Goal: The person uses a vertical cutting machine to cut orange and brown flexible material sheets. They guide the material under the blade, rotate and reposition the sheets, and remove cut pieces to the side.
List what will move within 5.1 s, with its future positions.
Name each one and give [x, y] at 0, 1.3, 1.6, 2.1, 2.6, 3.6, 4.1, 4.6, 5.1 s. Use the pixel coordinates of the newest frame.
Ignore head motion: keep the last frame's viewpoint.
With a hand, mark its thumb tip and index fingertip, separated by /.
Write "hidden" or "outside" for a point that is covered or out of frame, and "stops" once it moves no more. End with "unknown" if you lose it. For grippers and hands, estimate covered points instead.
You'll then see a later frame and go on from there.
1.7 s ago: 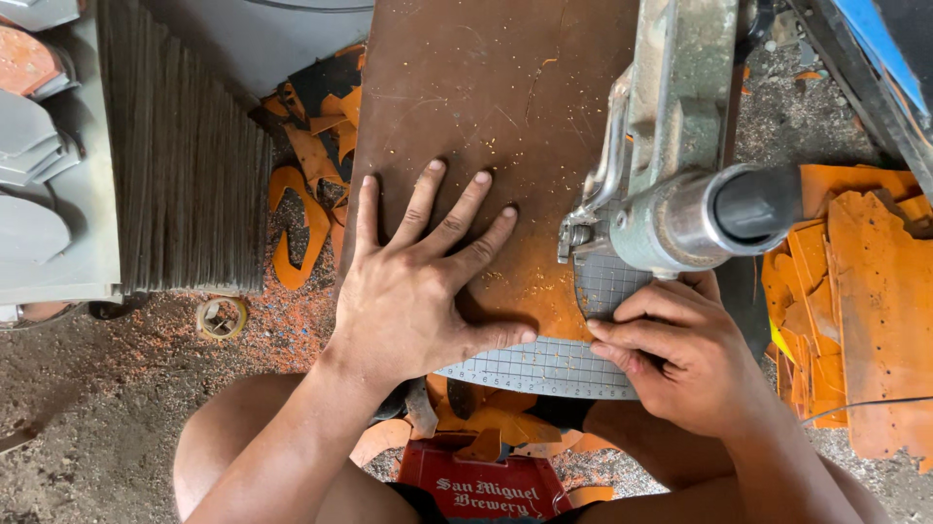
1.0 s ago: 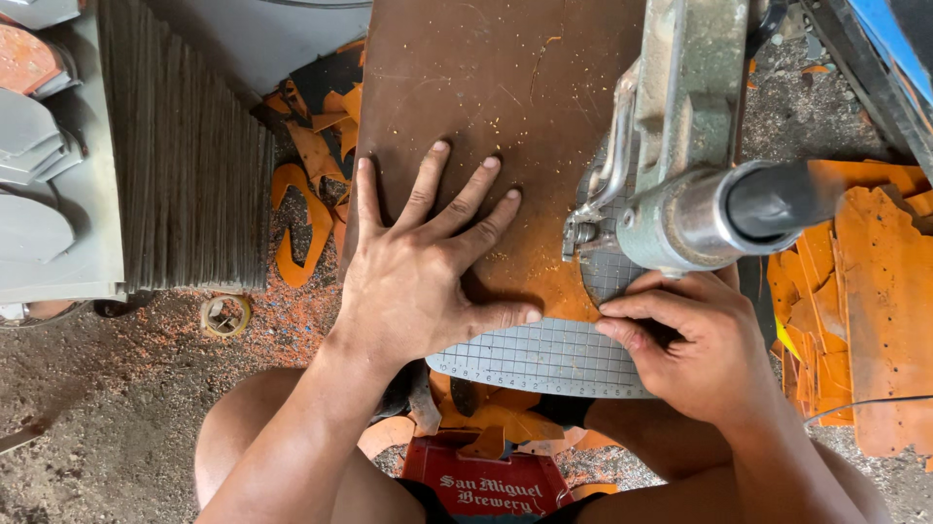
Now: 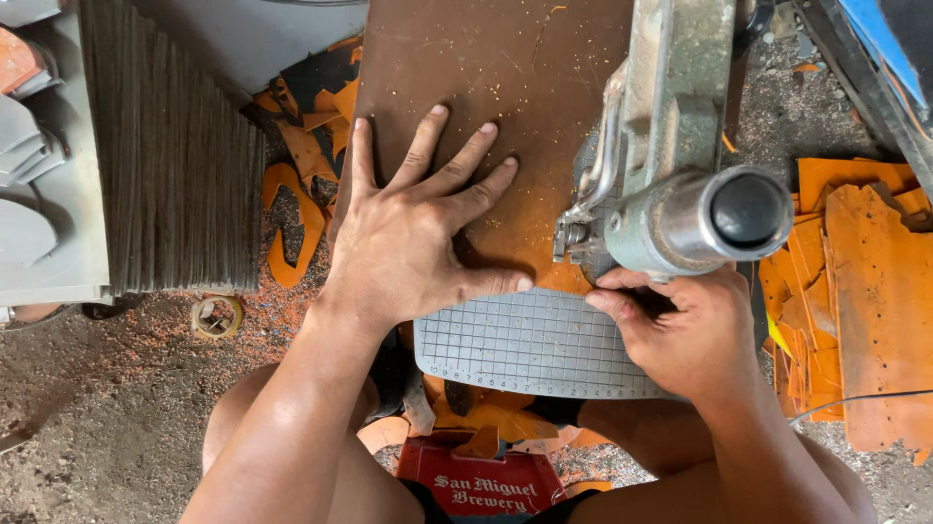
brown and orange flexible sheet: [499, 90] [428, 88] [397, 122] [366, 148] [363, 156] [330, 352] [521, 490] [527, 487] [519, 471]
left hand: [525, 295]/[509, 164] [484, 304]/[423, 177] [490, 330]/[430, 232] [503, 347]/[488, 280] [506, 339]/[510, 275] [545, 418]/[530, 342] [564, 452]/[531, 342] [574, 434]/[536, 324] [564, 425]/[535, 318]
right hand: [595, 296]/[610, 280] [619, 263]/[640, 245] [625, 238]/[643, 216] [617, 211]/[629, 185] [618, 202]/[625, 175] [560, 365]/[549, 319] [600, 346]/[626, 326] [609, 332]/[617, 298] [607, 331]/[616, 298]

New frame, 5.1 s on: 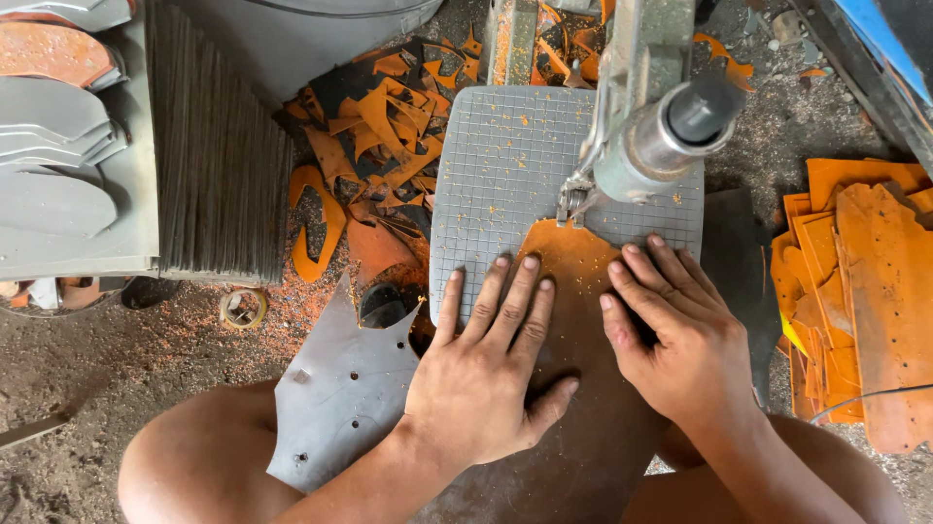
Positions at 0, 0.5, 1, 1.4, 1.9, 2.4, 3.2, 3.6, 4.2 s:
brown and orange flexible sheet: [525, 425] [523, 414] [517, 407] [515, 394] [511, 377] [513, 362] [516, 339] [536, 338] [558, 326]
left hand: [568, 383]/[540, 283] [551, 346]/[540, 267] [543, 318]/[542, 248] [556, 300]/[525, 207] [577, 286]/[518, 179] [587, 264]/[526, 153] [601, 245]/[526, 130] [494, 497]/[487, 361] [515, 447]/[544, 385]
right hand: [609, 297]/[617, 266] [608, 285]/[614, 261] [612, 267]/[615, 245] [614, 254]/[617, 232] [617, 237]/[621, 216] [621, 215]/[623, 205] [632, 201]/[631, 187] [623, 258]/[666, 192] [630, 246]/[652, 171]

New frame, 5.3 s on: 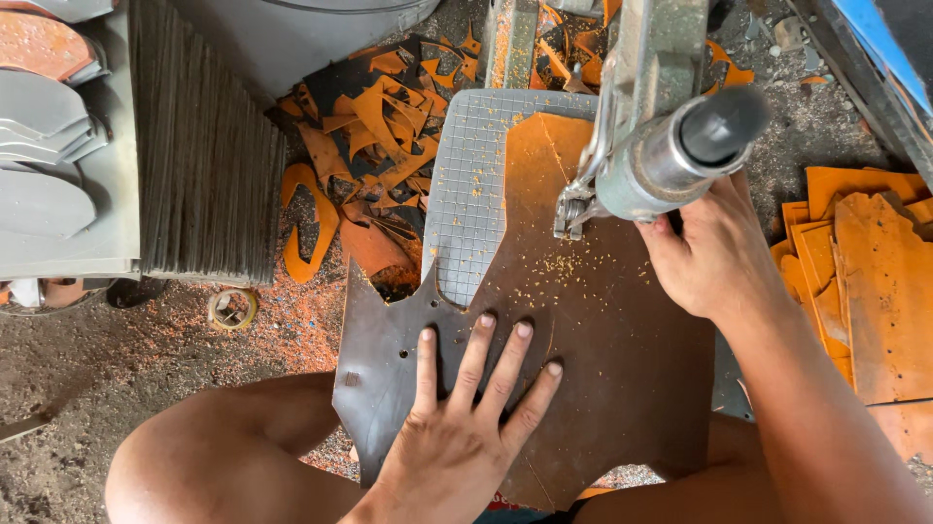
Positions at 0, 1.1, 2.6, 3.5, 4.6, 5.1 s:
brown and orange flexible sheet: [561, 313] [572, 286] [588, 251] [585, 220] [565, 200] [545, 187]
left hand: [509, 435]/[549, 364] [537, 406]/[570, 330] [598, 451]/[593, 325] [584, 429]/[596, 374] [688, 426]/[678, 421] [533, 351]/[539, 323]
right hand: [648, 212]/[637, 181] [635, 162]/[632, 101] [636, 261]/[656, 216] [655, 222]/[656, 197] [672, 253]/[673, 220] [608, 263]/[627, 201]

